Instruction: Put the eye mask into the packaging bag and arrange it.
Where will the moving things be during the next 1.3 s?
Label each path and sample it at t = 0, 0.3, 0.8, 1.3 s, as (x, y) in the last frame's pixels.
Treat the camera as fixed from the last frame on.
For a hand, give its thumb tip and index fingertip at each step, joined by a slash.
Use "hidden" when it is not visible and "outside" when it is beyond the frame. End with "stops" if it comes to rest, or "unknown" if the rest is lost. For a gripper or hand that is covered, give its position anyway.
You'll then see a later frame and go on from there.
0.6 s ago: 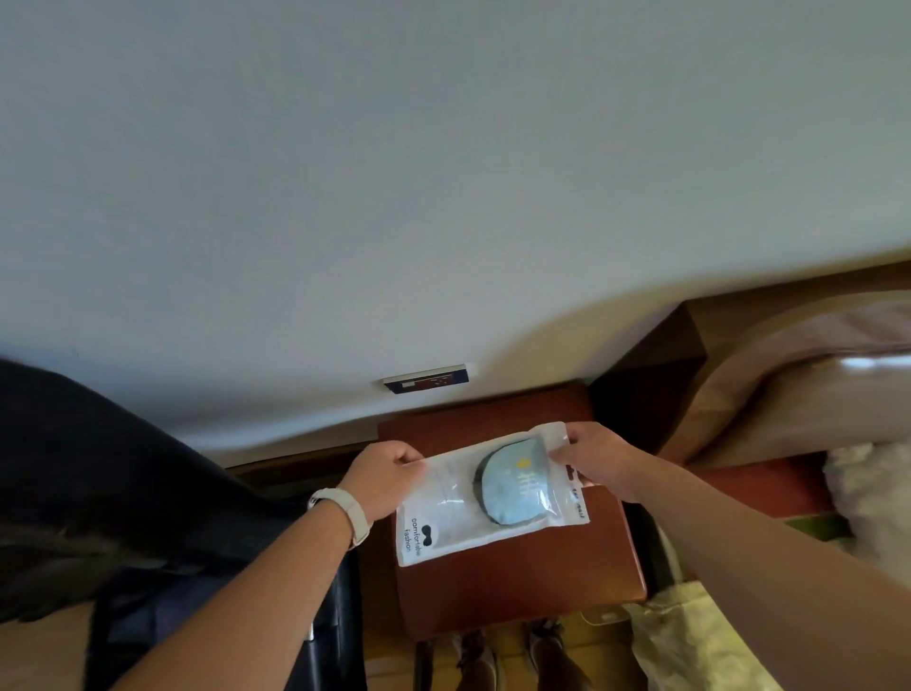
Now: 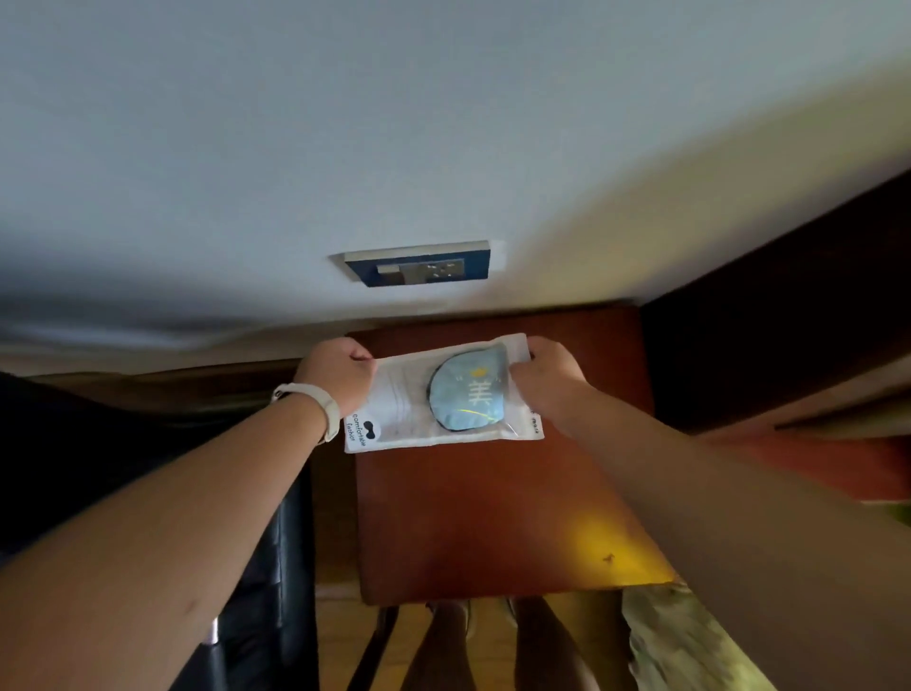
white plastic bag containing a light blue eye mask: (443, 393) (417, 388) (404, 376) (405, 374)
left hand: (365, 359)/(377, 367) (349, 355)/(359, 359) (346, 340)/(330, 324) (426, 411)/(424, 371)
right hand: (525, 373)/(501, 364) (495, 371)/(476, 364) (474, 350)/(480, 337) (448, 393)/(442, 368)

